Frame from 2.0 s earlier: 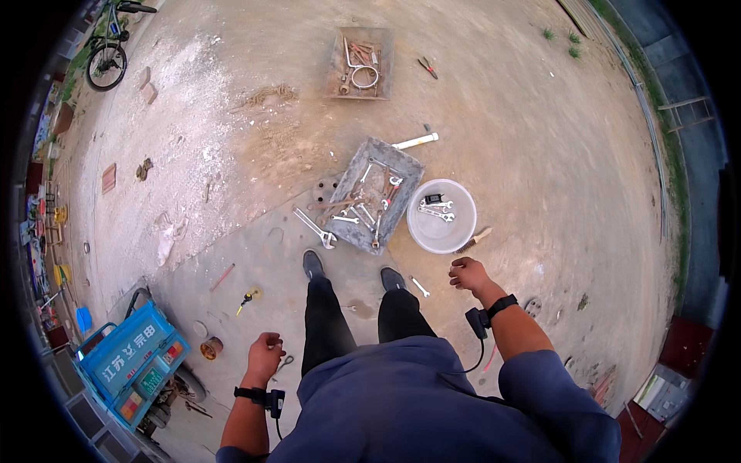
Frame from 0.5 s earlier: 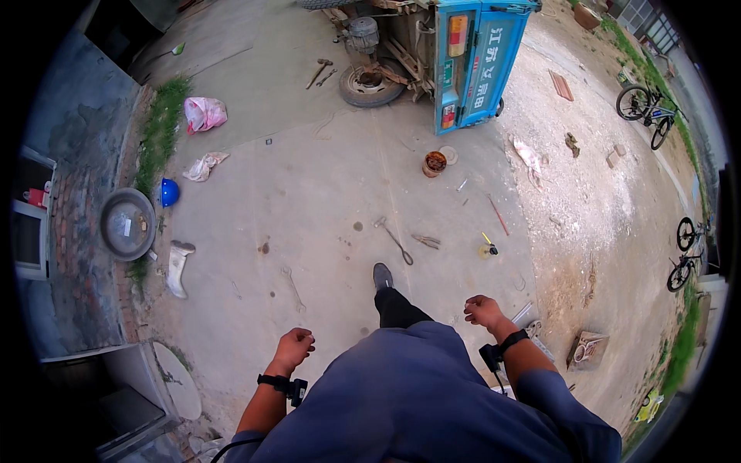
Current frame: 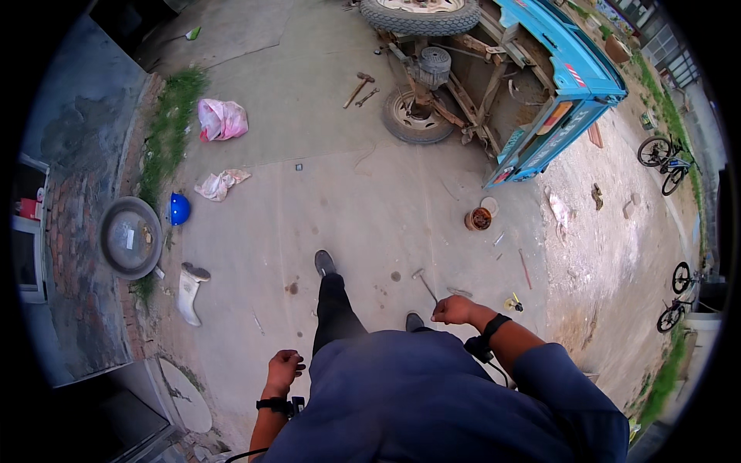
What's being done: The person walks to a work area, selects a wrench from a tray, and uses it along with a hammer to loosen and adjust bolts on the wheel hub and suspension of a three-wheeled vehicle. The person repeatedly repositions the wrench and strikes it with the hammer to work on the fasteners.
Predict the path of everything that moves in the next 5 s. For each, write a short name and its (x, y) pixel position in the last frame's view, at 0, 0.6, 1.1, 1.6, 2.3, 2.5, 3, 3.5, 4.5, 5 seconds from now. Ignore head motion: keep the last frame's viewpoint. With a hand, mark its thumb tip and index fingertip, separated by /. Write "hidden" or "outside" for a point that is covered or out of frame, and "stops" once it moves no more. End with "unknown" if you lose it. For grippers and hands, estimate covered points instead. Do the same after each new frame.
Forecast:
dark rusty double open-end wrench: (367, 97) (367, 97) (367, 97) (367, 97) (367, 97) (367, 97) (369, 104) (370, 104) (386, 103) (387, 96)
left hand: (295, 354)/(296, 352) (238, 166)/(240, 169) (271, 82)/(272, 86) (311, 66)/(312, 70) (357, 94)/(358, 95) (358, 100)/(358, 101) (358, 113)/(359, 108) (361, 113)/(360, 107) (378, 103)/(379, 106) (378, 95)/(380, 97)
right hand: (432, 318)/(435, 314) (334, 181)/(335, 186) (315, 106)/(314, 114) (312, 81)/(311, 87) (388, 110)/(390, 114) (395, 109)/(398, 114) (387, 102)/(390, 108) (387, 100)/(390, 106) (387, 101)/(385, 106) (411, 101)/(415, 101)

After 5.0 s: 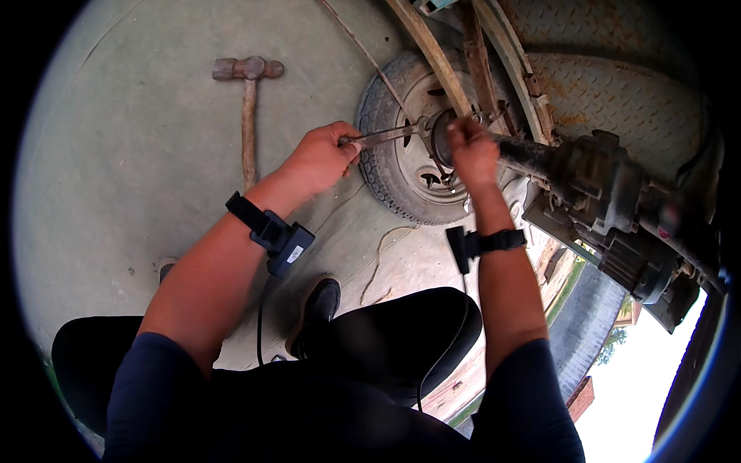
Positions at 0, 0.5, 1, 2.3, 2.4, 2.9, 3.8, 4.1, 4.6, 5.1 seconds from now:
ball-peen hammer with wooden handle: (248, 133) (248, 133) (248, 133) (248, 133) (248, 133) (248, 133) (243, 128) (222, 112) (287, 129) (278, 118)
dark rusty double open-end wrench: (382, 137) (400, 130) (419, 112) (421, 137) stops
left hand: (355, 146)/(359, 145) (374, 135)/(377, 136) (398, 111)/(399, 113) (405, 151)/(401, 148) (400, 151)/(392, 147) (399, 150)/(384, 147) (248, 153)/(233, 135) (227, 126)/(213, 125) (305, 138)/(293, 146) (302, 121)/(292, 133)
right hand: (447, 128)/(451, 118) (463, 97)/(458, 88) (465, 96)/(458, 93) (461, 91)/(455, 85) (463, 90)/(459, 80) (424, 139)/(414, 143) (417, 122)/(413, 131) stops

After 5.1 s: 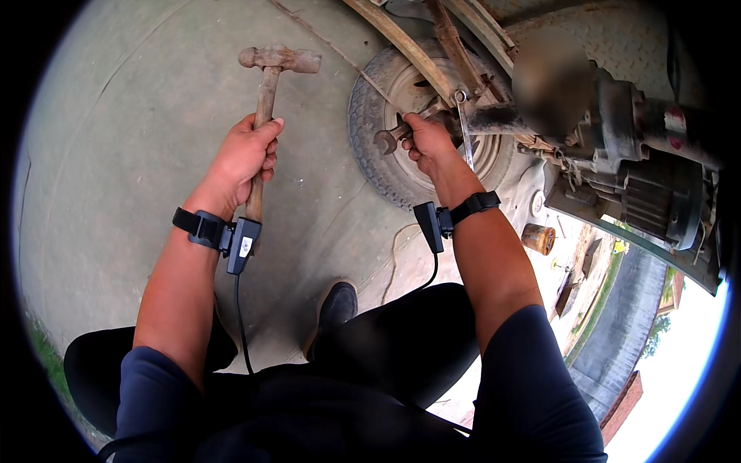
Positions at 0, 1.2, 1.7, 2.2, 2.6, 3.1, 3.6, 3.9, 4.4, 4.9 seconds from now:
ball-peen hammer with wooden handle: (263, 119) (310, 165) (309, 167) (309, 173) (300, 163) (326, 189) (325, 189) (245, 130) (243, 141) (252, 142)
left hand: (286, 121)/(279, 133) (329, 179)/(319, 183) (319, 177)/(309, 181) (322, 185)/(312, 188) (323, 172)/(312, 176) (332, 193)/(324, 199) (344, 208)/(333, 210) (271, 131)/(265, 139) (269, 138)/(262, 145) (278, 141)/(274, 145)

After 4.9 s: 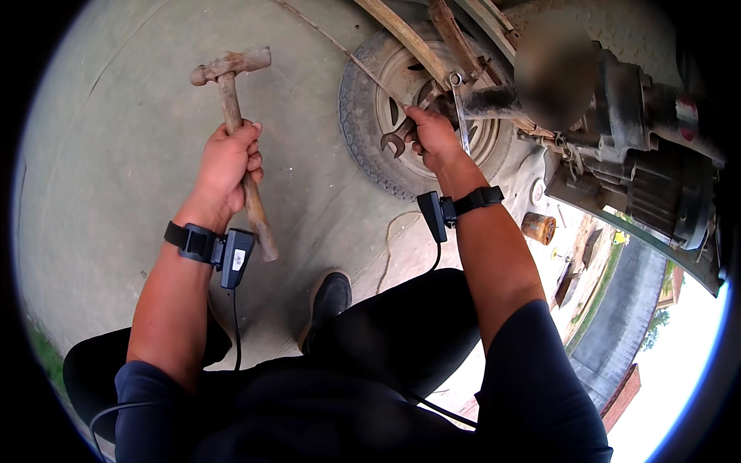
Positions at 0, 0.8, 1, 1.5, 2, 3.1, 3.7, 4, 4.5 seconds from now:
ball-peen hammer with wooden handle: (235, 132) (288, 161) (278, 161) (268, 143) (255, 147) (234, 139) (218, 142) stops
dark rusty double open-end wrench: (412, 119) (420, 119) (414, 118) (417, 120) (409, 123) (389, 126) (339, 127) (313, 120) (315, 107)
left hand: (263, 129)/(259, 134) (312, 165)/(303, 165) (301, 164)/(293, 166) (292, 144)/(285, 148) (280, 144)/(275, 149) (256, 136)/(253, 143) (234, 138)/(232, 145) (226, 142)/(221, 143) (221, 136)/(212, 133)
right hand: (407, 107)/(405, 116) (415, 107)/(412, 117) (409, 106)/(400, 118) (415, 109)/(400, 118) (415, 114)/(400, 124) (392, 123)/(378, 126) (341, 119)/(329, 128) (314, 121)/(305, 131) (326, 115)/(319, 123)

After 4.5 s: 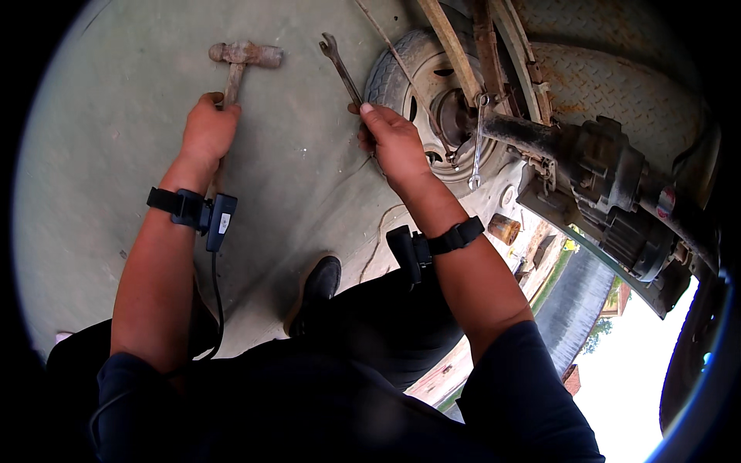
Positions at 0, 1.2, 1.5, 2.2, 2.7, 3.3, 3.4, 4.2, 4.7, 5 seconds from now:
dark rusty double open-end wrench: (353, 95) (335, 108) (321, 117) (304, 129) (300, 141) (251, 104) (247, 105) (298, 117) (335, 144) (335, 133)
left hand: (233, 102)/(219, 97) (296, 65)/(302, 78) (320, 94)/(328, 107) (312, 95)/(315, 111) (314, 112)/(314, 124) (267, 81)/(268, 86) (260, 79)/(261, 84) (316, 101)/(313, 101) (344, 151)/(344, 146) (342, 145)/(341, 136)
right hand: (366, 107)/(351, 111) (352, 127)/(350, 117) (336, 142)/(338, 128) (468, 144)/(462, 161) (467, 142)/(463, 157) (464, 140)/(461, 155) (465, 141)/(461, 157) (473, 137)/(460, 155) stops

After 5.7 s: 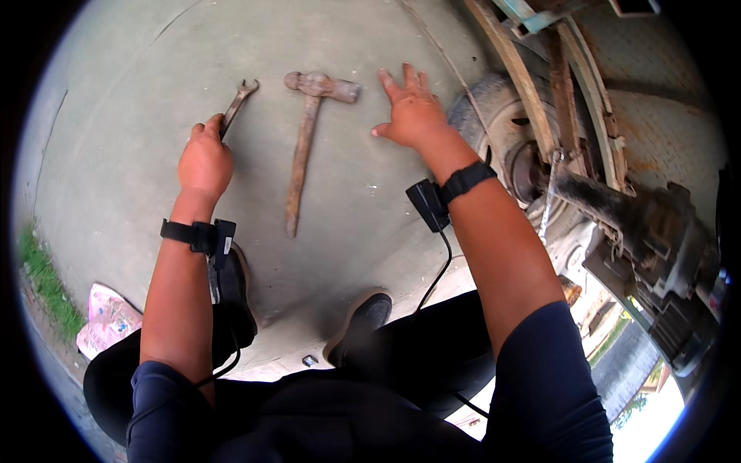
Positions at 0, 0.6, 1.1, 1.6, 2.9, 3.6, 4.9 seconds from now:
dark rusty double open-end wrench: (226, 120) (182, 130) (186, 133) (180, 147) (192, 152) (488, 199) (528, 196)
left hand: (216, 142)/(219, 119) (172, 141)/(176, 138) (174, 142)/(178, 138) (172, 159)/(172, 155) (187, 173)/(185, 159) (473, 220)/(481, 217) (517, 218)/(520, 204)
right hand: (380, 127)/(385, 71) (380, 129)/(383, 73) (380, 124)/(383, 74) (486, 82)/(500, 67) (511, 83)/(526, 92) (522, 70)/(524, 94) (523, 69)/(523, 95)

